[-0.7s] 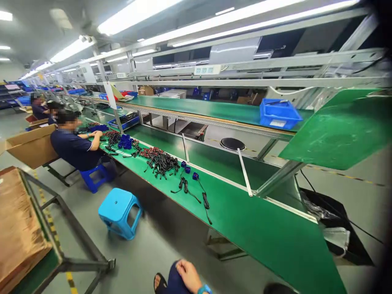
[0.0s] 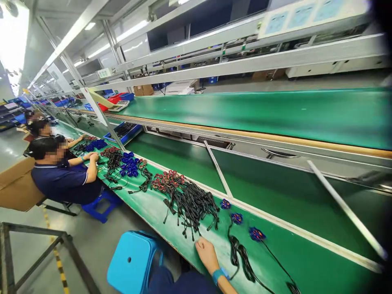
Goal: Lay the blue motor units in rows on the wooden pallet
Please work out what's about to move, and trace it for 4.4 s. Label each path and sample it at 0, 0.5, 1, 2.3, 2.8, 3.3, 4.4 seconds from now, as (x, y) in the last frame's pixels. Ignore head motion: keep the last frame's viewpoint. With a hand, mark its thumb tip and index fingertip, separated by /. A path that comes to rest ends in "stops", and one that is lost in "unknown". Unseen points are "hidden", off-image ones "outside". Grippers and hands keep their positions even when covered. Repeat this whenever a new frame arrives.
bunch of blue motor units with black cables: hidden hidden hidden (121, 171) (121, 171) (122, 170) (130, 174)
right hand: (195, 239)/(203, 249) (181, 207)/(190, 216) unknown

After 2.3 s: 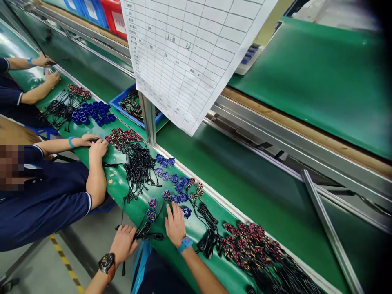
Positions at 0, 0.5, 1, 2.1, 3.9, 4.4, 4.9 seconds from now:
bunch of blue motor units with black cables: (151, 216) (150, 217) (152, 216) (163, 227) hidden hidden hidden
bunch of blue motor units with black cables: (153, 203) (153, 203) (153, 202) (173, 218) outside hidden hidden
left hand: (134, 240)/(135, 238) (135, 243)/(135, 243) (138, 240)/(143, 233) (151, 241)/(151, 238) unknown
right hand: (169, 219)/(167, 204) (165, 208)/(163, 195) (159, 210)/(148, 201) (170, 220)/(170, 209) outside unknown

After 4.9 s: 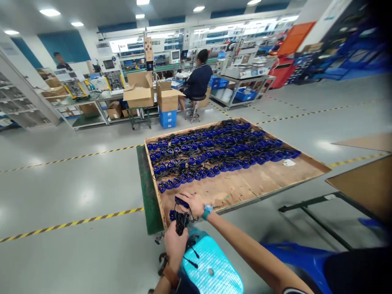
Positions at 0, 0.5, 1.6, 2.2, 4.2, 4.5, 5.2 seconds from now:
bunch of blue motor units with black cables: (176, 217) (175, 214) (173, 203) (173, 201) (203, 210) (204, 204) (201, 209)
bunch of blue motor units with black cables: (182, 202) (180, 199) (187, 193) (187, 190) (190, 199) (190, 200) (182, 199)
left hand: (184, 230)/(182, 226) (187, 218)/(183, 215) (186, 212)/(184, 212) (187, 211)/(184, 212) unknown
right hand: (181, 205)/(175, 196) (184, 204)/(176, 190) (193, 217)/(196, 205) (193, 217)/(196, 204) (229, 201)/(218, 195) (229, 189)/(225, 185) (215, 185)/(210, 185)

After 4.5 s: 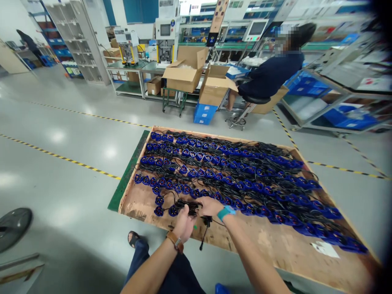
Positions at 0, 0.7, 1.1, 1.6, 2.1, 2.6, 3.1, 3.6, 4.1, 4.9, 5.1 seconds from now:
bunch of blue motor units with black cables: (173, 211) (168, 213) (168, 213) (168, 213) (168, 213) (168, 213) (168, 213) (168, 213) (173, 214) (165, 215) (161, 216)
bunch of blue motor units with black cables: (159, 200) (154, 194) (151, 191) (143, 200) (130, 206) (128, 205) (130, 198) (134, 199) stops
left hand: (190, 207)/(191, 210) (157, 204)/(164, 199) (155, 208)/(160, 199) (148, 206)/(150, 199) (142, 211)/(141, 202) (141, 209)/(139, 200) (144, 202)/(140, 192) (153, 211)/(151, 197) (165, 211)/(170, 198) (168, 217)/(164, 209) (163, 216)/(158, 210)
right hand: (199, 215)/(198, 209) (187, 203)/(184, 199) (181, 208)/(185, 203) (170, 201)/(171, 197) (148, 197)/(149, 194) (144, 196)/(141, 189) (146, 189)/(141, 184) (196, 199)/(194, 193) (200, 219)/(196, 212) (188, 207)/(186, 200) (161, 194)/(157, 189)

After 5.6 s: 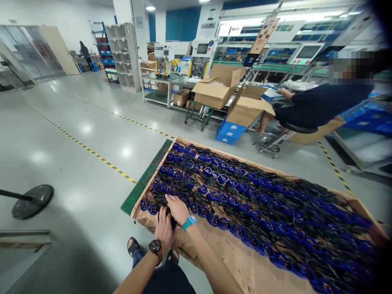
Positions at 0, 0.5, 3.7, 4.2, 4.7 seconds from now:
right hand: (170, 202)/(165, 195) (186, 215)/(184, 214) outside outside outside

